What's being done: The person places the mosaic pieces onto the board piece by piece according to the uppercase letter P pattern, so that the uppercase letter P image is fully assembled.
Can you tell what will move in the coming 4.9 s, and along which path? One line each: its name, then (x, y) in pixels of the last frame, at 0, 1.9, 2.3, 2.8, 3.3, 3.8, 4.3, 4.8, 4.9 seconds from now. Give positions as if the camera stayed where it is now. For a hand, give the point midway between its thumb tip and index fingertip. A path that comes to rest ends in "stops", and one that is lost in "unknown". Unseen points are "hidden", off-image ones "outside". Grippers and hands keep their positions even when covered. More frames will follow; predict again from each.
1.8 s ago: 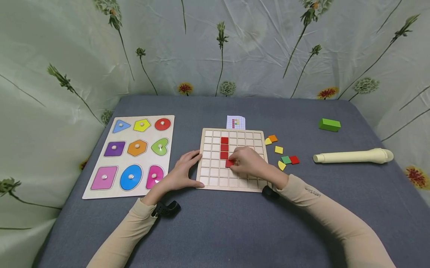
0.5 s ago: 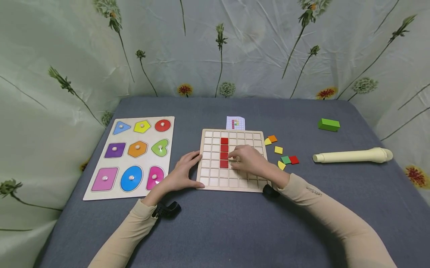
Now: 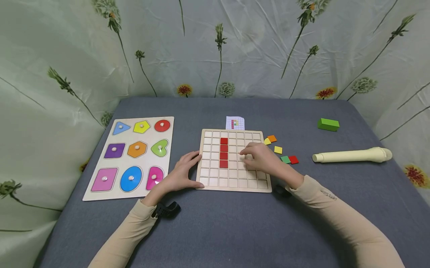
red square tile: (294, 159) (294, 159) (294, 159) (293, 160) (294, 160) (287, 159) (279, 160) (270, 161) (267, 161)
right hand: (241, 159) (283, 155) (289, 157) (293, 161) (294, 162) (287, 161) (278, 161) (268, 162) (266, 162)

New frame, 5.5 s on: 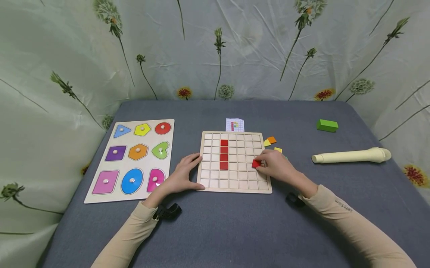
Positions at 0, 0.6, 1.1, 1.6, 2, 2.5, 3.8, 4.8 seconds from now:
red square tile: (256, 164) (246, 167) (237, 169) (232, 172) (228, 173) (224, 173) stops
right hand: (255, 165) (244, 168) (235, 171) (229, 173) (226, 175) (221, 175) (246, 156) (269, 142)

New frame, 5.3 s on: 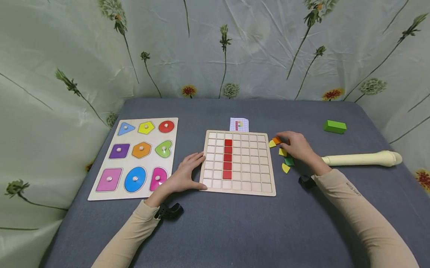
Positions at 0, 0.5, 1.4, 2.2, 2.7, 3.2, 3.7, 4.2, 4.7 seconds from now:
orange square tile: (277, 141) (277, 142) (279, 143) (268, 143) (261, 143) (252, 142) (247, 142) (244, 142) (239, 143)
right hand: (278, 140) (277, 142) (277, 143) (266, 143) (258, 143) (249, 142) (245, 142) (240, 143) (235, 143)

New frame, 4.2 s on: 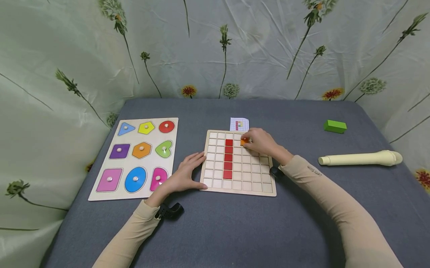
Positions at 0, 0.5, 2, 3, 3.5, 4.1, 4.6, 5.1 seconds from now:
right hand: (240, 143) (236, 143) (238, 144) (257, 145) (265, 148) (276, 152) (285, 157) (288, 161)

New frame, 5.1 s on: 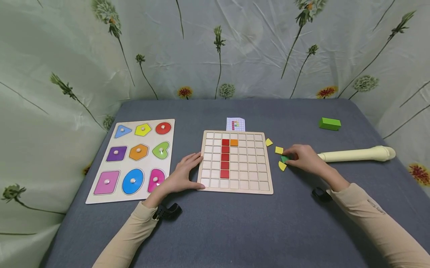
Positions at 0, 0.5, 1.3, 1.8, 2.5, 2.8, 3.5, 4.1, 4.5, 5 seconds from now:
green square tile: (285, 159) (286, 160) (279, 158) (272, 157) (261, 154) (257, 154) (247, 154) (238, 156) (236, 157) (234, 158)
right hand: (284, 159) (284, 162) (278, 159) (271, 158) (259, 155) (255, 155) (244, 155) (237, 158) (233, 159) (232, 160)

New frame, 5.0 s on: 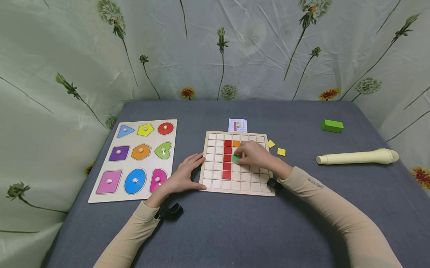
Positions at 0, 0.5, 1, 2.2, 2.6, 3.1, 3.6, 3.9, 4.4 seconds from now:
right hand: (234, 160) (246, 153) (260, 149) (278, 148) (276, 148) (271, 143) (269, 144) (270, 146) (274, 148)

